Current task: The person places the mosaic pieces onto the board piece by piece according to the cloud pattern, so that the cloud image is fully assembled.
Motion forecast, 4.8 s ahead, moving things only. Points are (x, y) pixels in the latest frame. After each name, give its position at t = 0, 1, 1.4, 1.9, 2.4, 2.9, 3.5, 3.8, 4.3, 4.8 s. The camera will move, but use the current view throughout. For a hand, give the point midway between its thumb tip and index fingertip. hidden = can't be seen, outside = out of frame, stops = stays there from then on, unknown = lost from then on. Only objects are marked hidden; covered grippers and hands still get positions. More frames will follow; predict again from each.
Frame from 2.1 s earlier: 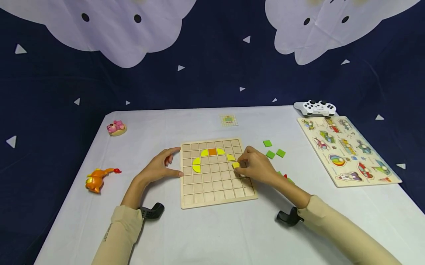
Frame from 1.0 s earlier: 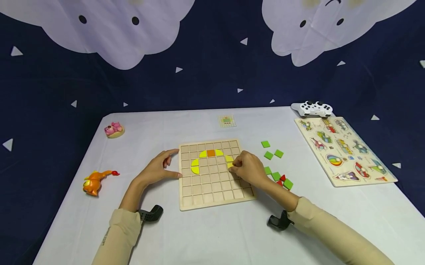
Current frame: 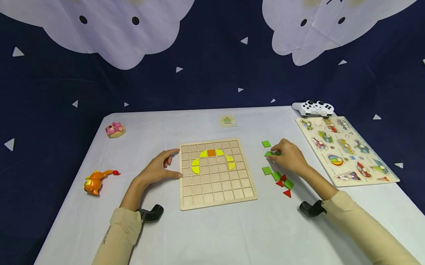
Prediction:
green square tile: (269, 155) (240, 152) (221, 154) (208, 160) (203, 161) stops
right hand: (271, 155) (243, 153) (223, 156) (209, 161) (206, 163) (208, 159) (261, 142) (268, 144) (271, 146) (260, 145)

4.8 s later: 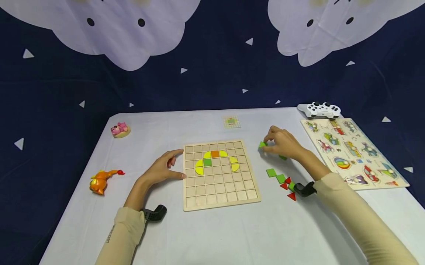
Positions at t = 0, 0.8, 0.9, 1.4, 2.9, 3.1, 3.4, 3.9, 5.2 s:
green square tile: (262, 146) (227, 156) (223, 158) (216, 161) stops
green square tile: (284, 158) (284, 158) (284, 158) (284, 158) hidden hidden (284, 155) (278, 154) (224, 160)
right hand: (265, 147) (228, 158) (224, 159) (218, 164) (259, 151) (272, 151) (284, 155) (279, 155) (226, 161)

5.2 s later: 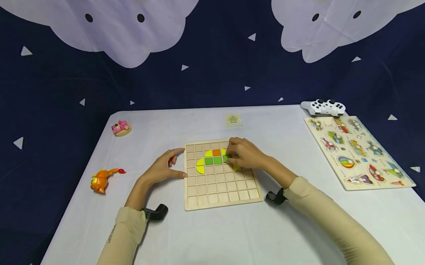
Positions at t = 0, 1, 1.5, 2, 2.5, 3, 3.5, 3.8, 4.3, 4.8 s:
green square tile: (274, 172) (274, 172) (274, 172) (273, 172) (270, 170) (258, 165) (235, 166) (224, 167) (212, 168) (210, 169)
right hand: (227, 160) (249, 160) (273, 169) (276, 173) (272, 173) (261, 168) (238, 167) (226, 169) (215, 170) (214, 171)

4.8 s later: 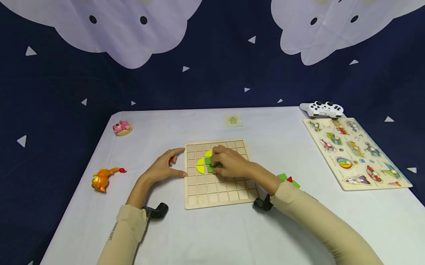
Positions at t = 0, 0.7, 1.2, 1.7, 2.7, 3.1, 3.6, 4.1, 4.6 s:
green square tile: (283, 177) (283, 177) (283, 177) (283, 178) (274, 173) (259, 170) (241, 169) (226, 168) (219, 167)
right hand: (213, 171) (224, 166) (265, 171) (283, 179) (276, 175) (260, 172) (242, 171) (227, 169) (220, 171)

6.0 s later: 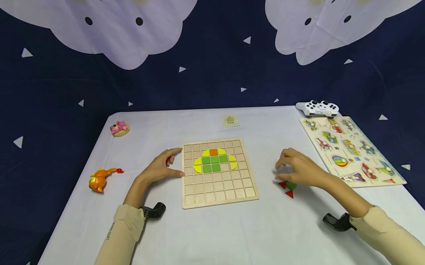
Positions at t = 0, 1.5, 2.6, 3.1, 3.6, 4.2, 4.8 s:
green square tile: (291, 185) (286, 176) (240, 164) (227, 165) stops
right hand: (277, 174) (286, 178) (241, 166) (226, 167) (226, 169) (234, 164) (273, 171)

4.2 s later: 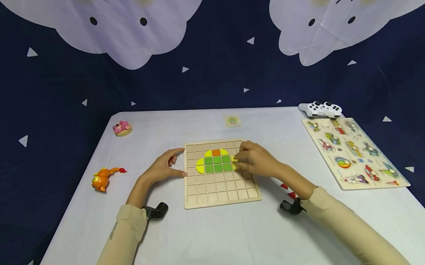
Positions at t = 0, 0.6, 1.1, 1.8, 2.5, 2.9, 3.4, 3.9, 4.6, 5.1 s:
red triangle tile: hidden (286, 179) (286, 177) (276, 172) (233, 174) (218, 177) (211, 179) stops
right hand: (236, 165) (276, 171) (288, 177) (277, 173) (234, 175) (220, 178) (211, 180) (213, 180) (254, 179) (282, 185)

